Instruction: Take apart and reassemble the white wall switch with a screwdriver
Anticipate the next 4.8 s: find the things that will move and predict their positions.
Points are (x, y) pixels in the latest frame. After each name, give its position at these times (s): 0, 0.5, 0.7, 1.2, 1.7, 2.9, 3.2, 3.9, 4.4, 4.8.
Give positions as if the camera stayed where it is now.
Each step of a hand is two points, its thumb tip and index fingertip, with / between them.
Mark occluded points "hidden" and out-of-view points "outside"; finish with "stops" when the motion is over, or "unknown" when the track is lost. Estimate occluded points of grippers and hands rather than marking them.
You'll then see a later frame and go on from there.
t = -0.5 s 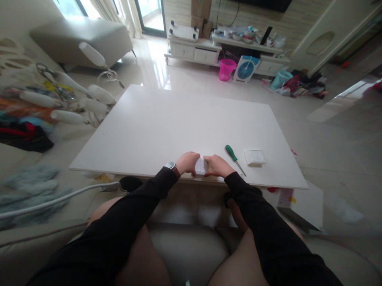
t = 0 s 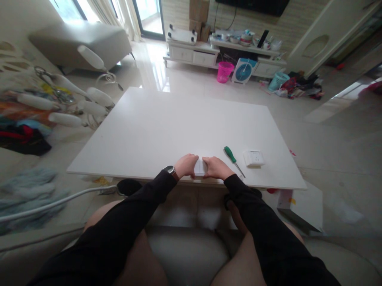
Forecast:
white wall switch: (200, 166) (200, 162) (201, 155) (202, 149) (205, 155) (205, 161) (206, 159) (206, 157) stops
left hand: (195, 179)/(196, 164) (199, 159)/(195, 147) (200, 144)/(201, 144) (199, 139)/(199, 138) (201, 164)/(205, 148) (198, 173)/(205, 153) (195, 143)/(202, 146) (200, 138)/(201, 150) (198, 135)/(204, 146) (196, 136)/(202, 144)
right hand: (205, 177)/(204, 166) (207, 171)/(204, 158) (207, 165)/(205, 147) (214, 144)/(213, 139) (221, 166)/(216, 150) (221, 174)/(217, 157) (220, 153)/(211, 147) (222, 144)/(212, 149) (226, 144)/(214, 147) (225, 144)/(212, 142)

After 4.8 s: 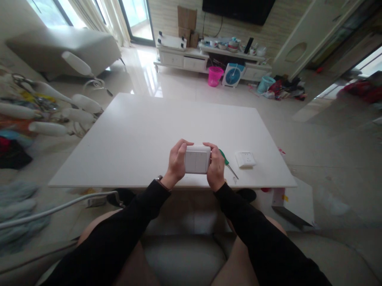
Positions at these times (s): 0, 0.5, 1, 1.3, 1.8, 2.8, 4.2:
white wall switch: (197, 160) (195, 156) (198, 153) (197, 155) (197, 152) (260, 153) (243, 149)
left hand: (186, 142)/(192, 149) (183, 140)/(189, 147) (189, 145)/(192, 146) (191, 146)/(196, 143) (191, 147)/(193, 142) (196, 148)/(197, 142) (198, 151)/(199, 144)
right hand: (215, 148)/(203, 146) (206, 147)/(203, 142) (189, 160)/(202, 143) (194, 155)/(201, 146) (199, 151)/(201, 146) (250, 155)/(270, 143) (239, 157)/(248, 150)

